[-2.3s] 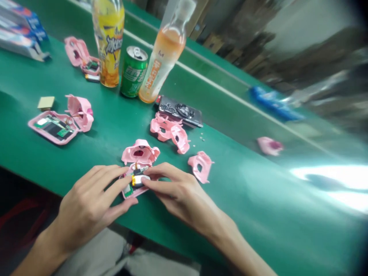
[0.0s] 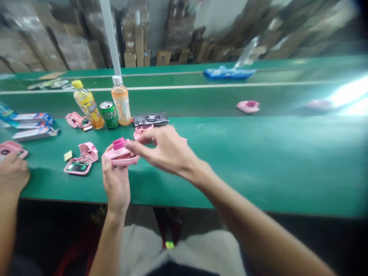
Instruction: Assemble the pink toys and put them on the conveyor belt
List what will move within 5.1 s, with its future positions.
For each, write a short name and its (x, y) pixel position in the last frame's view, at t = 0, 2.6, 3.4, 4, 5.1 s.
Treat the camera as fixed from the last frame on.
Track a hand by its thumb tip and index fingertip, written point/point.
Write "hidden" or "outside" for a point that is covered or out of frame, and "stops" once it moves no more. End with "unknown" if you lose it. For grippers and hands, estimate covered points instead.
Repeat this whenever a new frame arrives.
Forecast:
pink toy camera: (121, 153) (224, 108) stops
pink toy camera: (82, 160) (104, 166) (124, 178) stops
yellow backing paper: (68, 155) (68, 155) (123, 162) hidden (205, 213)
left hand: (107, 154)/(121, 144) (116, 173)/(105, 164) (111, 170)/(111, 164) (115, 162)/(122, 164) (108, 165)/(112, 161)
right hand: (119, 143)/(133, 146) (204, 127)/(213, 114) (111, 162)/(112, 164) (114, 159)/(112, 163) (202, 208)/(195, 200)

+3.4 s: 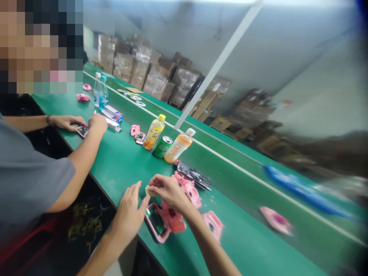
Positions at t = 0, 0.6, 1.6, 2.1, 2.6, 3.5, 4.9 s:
yellow backing paper: (149, 191) hidden outside hidden hidden hidden hidden
left hand: (149, 196)/(148, 189) (157, 192)/(157, 197) (155, 192)/(153, 189) (155, 203)/(151, 193) (170, 236)/(170, 231) (163, 230)/(164, 207) (149, 231)/(156, 224)
right hand: (149, 187)/(149, 189) (154, 188)/(151, 189) outside unknown

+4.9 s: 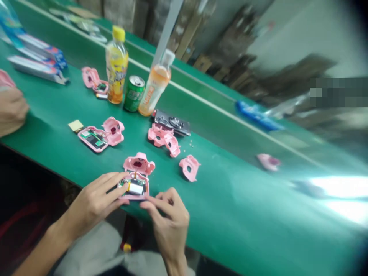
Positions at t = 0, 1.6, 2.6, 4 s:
pink toy camera: (136, 179) (123, 162) hidden (278, 152)
yellow backing paper: (75, 126) (75, 126) (75, 126) (136, 172)
left hand: (123, 197)/(130, 188) (102, 158)/(115, 141) (137, 197)/(135, 162) (139, 168)/(137, 171)
right hand: (149, 199)/(146, 194) (129, 176)/(130, 157) unknown

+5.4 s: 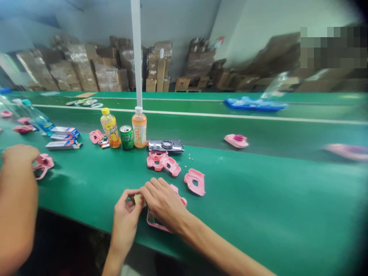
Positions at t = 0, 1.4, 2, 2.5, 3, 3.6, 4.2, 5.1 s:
pink toy camera: (163, 214) (163, 214) (161, 217) (169, 212) (171, 213) (170, 214) (172, 212) (155, 213)
left hand: (144, 195)/(140, 194) (139, 197)/(136, 189) (148, 209)/(140, 185) (155, 215)/(160, 212) (158, 217)/(163, 217) (158, 234)/(165, 219) (157, 234)/(166, 225) (128, 207)/(133, 188)

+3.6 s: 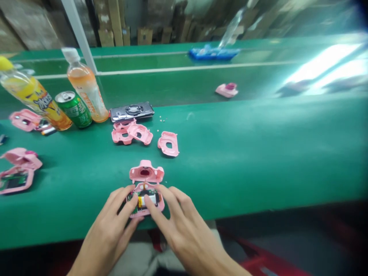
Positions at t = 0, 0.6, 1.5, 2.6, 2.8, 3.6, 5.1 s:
pink toy camera: (145, 190) (146, 188) (111, 210) (125, 174) (124, 176) (186, 92) (223, 89)
pink toy camera: (18, 171) (18, 171) (18, 171) (18, 171) (18, 171) hidden (118, 193)
left hand: (136, 214)/(141, 197) (135, 214)/(143, 202) (82, 211)/(91, 178) (108, 171)/(115, 161) (108, 176)/(113, 163) unknown
right hand: (161, 213)/(147, 197) (134, 157)/(154, 170) (126, 190)/(108, 184) (135, 176)/(139, 175) (136, 180)/(143, 173) (189, 92)/(191, 94) (115, 178)/(122, 177)

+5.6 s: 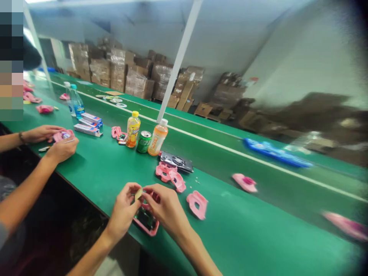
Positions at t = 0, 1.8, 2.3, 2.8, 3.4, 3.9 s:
yellow backing paper: (139, 194) outside hidden hidden hidden hidden
left hand: (147, 197)/(141, 190) (136, 188)/(135, 186) (139, 191)/(136, 185) (142, 193)/(141, 188) (148, 207)/(147, 202) (152, 211)/(150, 211)
right hand: (144, 194)/(140, 190) outside unknown

